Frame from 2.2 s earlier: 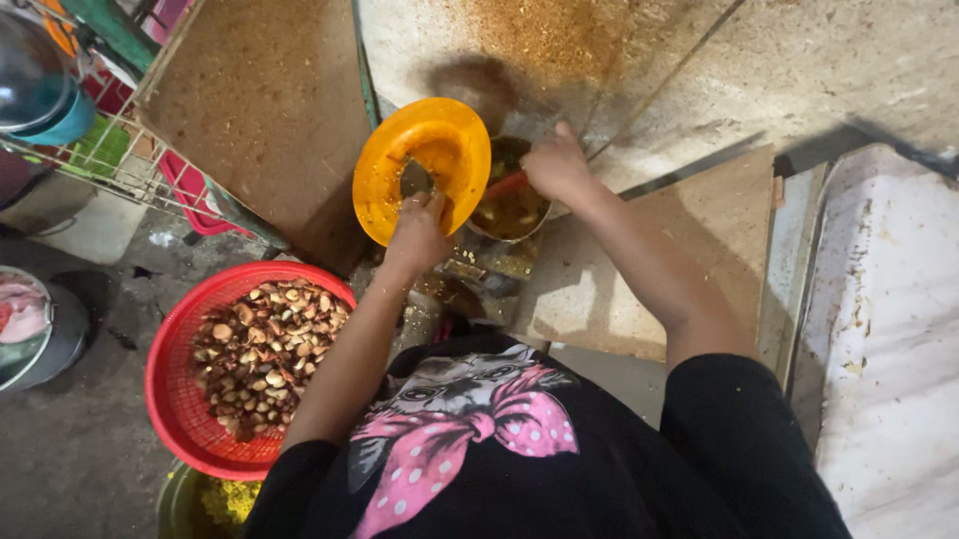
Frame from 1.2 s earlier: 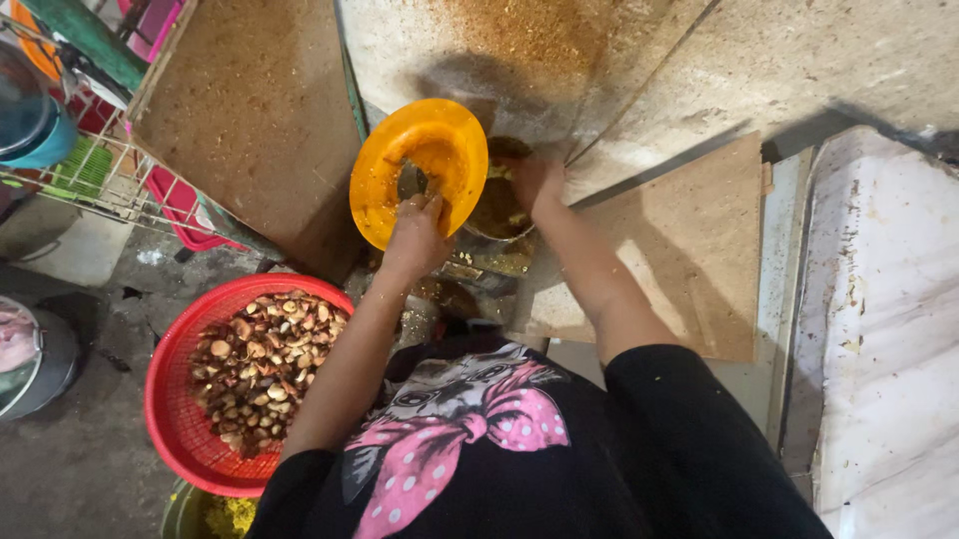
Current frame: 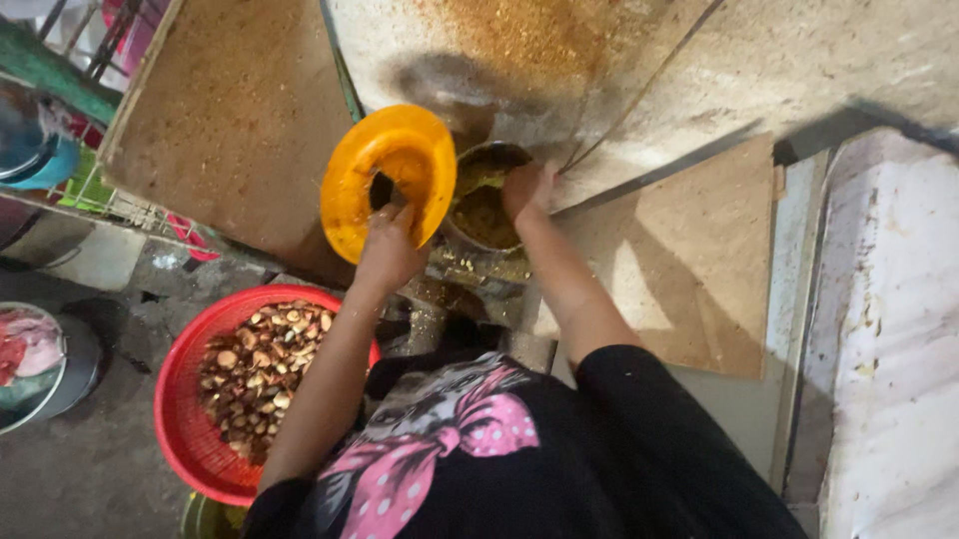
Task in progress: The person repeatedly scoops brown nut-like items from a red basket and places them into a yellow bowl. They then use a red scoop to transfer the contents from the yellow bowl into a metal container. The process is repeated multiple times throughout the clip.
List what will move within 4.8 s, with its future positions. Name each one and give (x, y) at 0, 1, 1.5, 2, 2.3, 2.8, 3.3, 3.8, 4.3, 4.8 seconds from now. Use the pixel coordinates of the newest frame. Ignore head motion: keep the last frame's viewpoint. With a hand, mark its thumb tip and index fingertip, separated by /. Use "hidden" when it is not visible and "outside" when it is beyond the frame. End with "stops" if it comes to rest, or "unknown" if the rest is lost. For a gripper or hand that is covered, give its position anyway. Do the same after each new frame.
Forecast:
yellow plastic bowl: (388, 183) (405, 190) (399, 193) (409, 191) (404, 193) (402, 198) (406, 191) (367, 187) (382, 191) (382, 196)
red scoop: (507, 206) (485, 229) (497, 213) (502, 204) (504, 198) (509, 185) (514, 173) (502, 206) (490, 244) (505, 189)
left hand: (425, 243)/(412, 207) (438, 256)/(428, 218) (429, 259)/(423, 218) (439, 258)/(430, 217) (437, 261)/(425, 217) (434, 261)/(424, 223) (436, 260)/(425, 214) (406, 248)/(391, 210) (415, 250)/(403, 213) (416, 258)/(405, 216)
right hand: (521, 182)/(526, 188) (487, 236)/(490, 225) (496, 214)/(509, 213) (490, 217)/(490, 206) (512, 194)/(514, 186) (525, 204)/(529, 204) (529, 184)/(524, 181) (487, 197)/(490, 198) (490, 236)/(497, 231) (515, 197)/(521, 199)

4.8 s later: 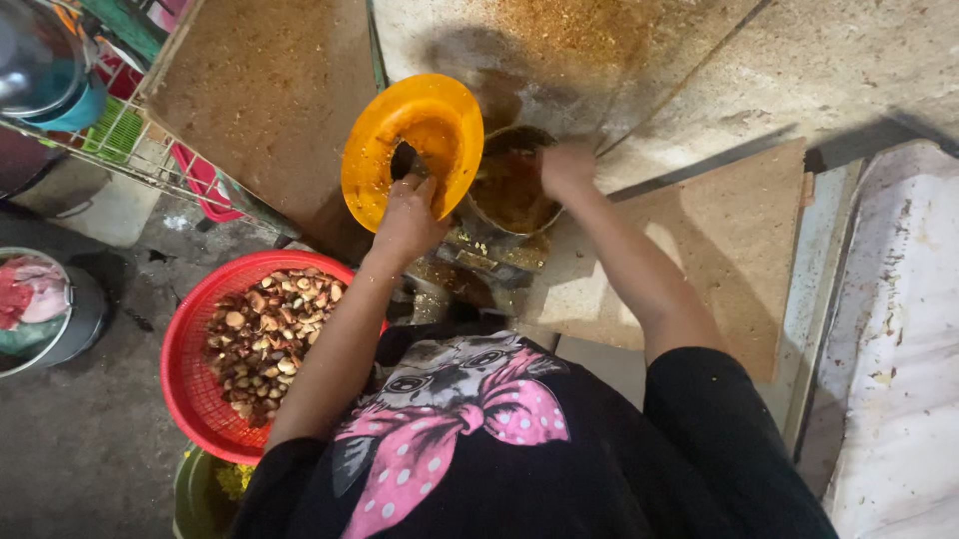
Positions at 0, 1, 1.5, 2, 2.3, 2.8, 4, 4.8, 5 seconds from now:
yellow plastic bowl: (412, 153) (431, 148) (423, 142) (415, 144) (419, 149) (413, 156) (332, 311) (260, 347) (284, 351)
red scoop: (530, 157) hidden hidden hidden hidden hidden (499, 290) (471, 304) (501, 278)
left hand: (443, 218)/(433, 175) (453, 214)/(448, 178) (454, 210)/(445, 170) (450, 212)/(435, 165) (455, 214)/(439, 171) (444, 227)/(437, 187) (371, 353)/(364, 340) (324, 387)/(300, 369) (331, 370)/(290, 343)
right hand: (540, 165)/(546, 168) (531, 211)/(533, 205) (519, 196)/(519, 194) (512, 189)/(524, 189) (515, 166)/(522, 171) (503, 184)/(497, 178) (504, 294)/(499, 301) (477, 310)/(471, 311) (507, 291)/(505, 294)

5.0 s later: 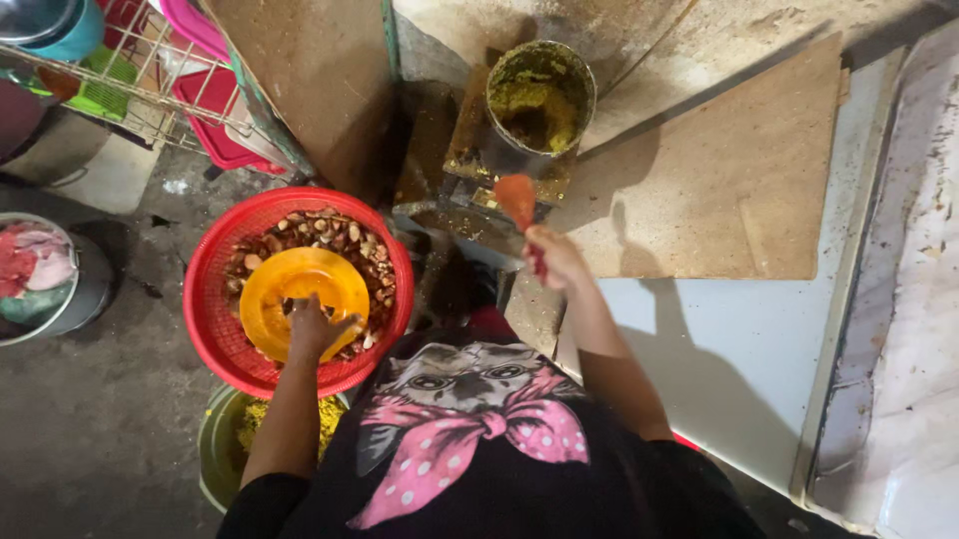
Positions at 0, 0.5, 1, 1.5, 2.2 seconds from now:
yellow plastic bowl: (304, 304) (285, 320) stops
red scoop: (524, 219) (521, 138) hidden hidden (533, 124)
left hand: (356, 316)/(313, 291) (404, 210)/(352, 159) (511, 138)/(469, 49) (510, 144)/(468, 59) (457, 110)/(417, 89)
right hand: (531, 231)/(528, 235) (534, 156)/(518, 149) (494, 124)/(493, 125) (483, 109)/(493, 118) (525, 136)/(538, 131)

